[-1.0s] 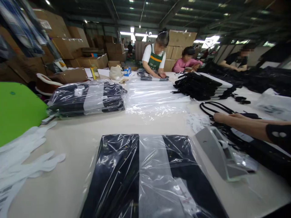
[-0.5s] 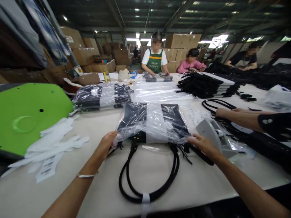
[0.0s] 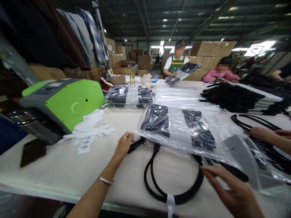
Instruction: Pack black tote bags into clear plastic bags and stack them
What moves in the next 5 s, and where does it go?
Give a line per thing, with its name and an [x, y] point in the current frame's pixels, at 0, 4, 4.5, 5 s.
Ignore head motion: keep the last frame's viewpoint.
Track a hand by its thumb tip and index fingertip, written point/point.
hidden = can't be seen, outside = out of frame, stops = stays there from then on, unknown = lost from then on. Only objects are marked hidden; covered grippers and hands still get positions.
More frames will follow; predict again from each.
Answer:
black tote bag with white paper band: [175, 128] [183, 137] [175, 136] [178, 141]
clear plastic bag: [177, 130] [215, 178] [193, 173] [179, 170]
left hand: [133, 134]/[133, 138] [224, 155]/[220, 154] [226, 155]/[218, 147] [169, 217]/[176, 207]
right hand: [193, 176]/[187, 167] outside unknown

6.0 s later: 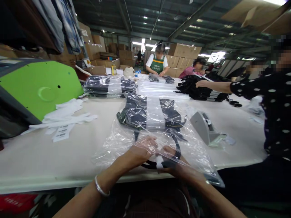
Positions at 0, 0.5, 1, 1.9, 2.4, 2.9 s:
black tote bag with white paper band: [154, 116] [154, 114] [154, 113] [154, 111] [153, 109] [155, 112]
clear plastic bag: [155, 136] [154, 136] [154, 135] [152, 134] [152, 130] [154, 132]
left hand: [156, 151]/[161, 151] [155, 129]/[161, 123] [157, 120]/[162, 113] [135, 145]/[130, 131] [135, 148]/[130, 132] [109, 161]/[97, 148]
right hand: [162, 165]/[160, 153] [169, 166]/[164, 159] [168, 162]/[167, 168] [147, 120]/[144, 114] [145, 118]/[144, 110] [190, 152]/[188, 145]

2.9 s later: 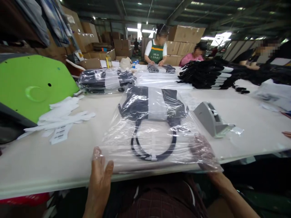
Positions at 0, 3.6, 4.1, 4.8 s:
white barcode label sheet: [60, 133] [52, 138] [42, 133] [133, 131]
left hand: [109, 161]/[96, 149] [51, 133]/[48, 136] [32, 131]/[32, 132] [128, 127]/[129, 127]

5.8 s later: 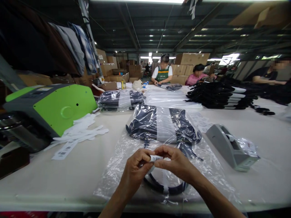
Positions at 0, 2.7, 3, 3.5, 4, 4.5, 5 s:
white barcode label sheet: [154, 160] [140, 138] [140, 140] [141, 163] [96, 161] [72, 141] [78, 136]
left hand: [153, 162]/[149, 165] [141, 139]/[140, 144] [140, 141]/[138, 141] [139, 159]/[136, 147] [97, 153]/[98, 151] [78, 141]/[80, 137] [134, 122]/[132, 115]
right hand: [156, 162]/[154, 155] [150, 112]/[151, 107] [152, 135]/[151, 137] [145, 164]/[146, 160] [145, 164]/[145, 162] [162, 157]/[162, 157] [184, 133]/[185, 126]

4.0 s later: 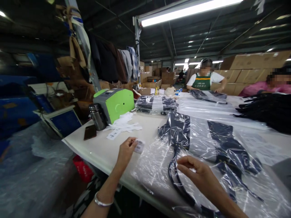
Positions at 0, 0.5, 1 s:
white barcode label sheet: [139, 147] [120, 129] [125, 126]
left hand: [137, 142]/[137, 141] [121, 130]/[123, 128] [167, 125]/[165, 119]
right hand: [178, 165]/[177, 165] [196, 166]/[196, 168] [228, 152]/[230, 145]

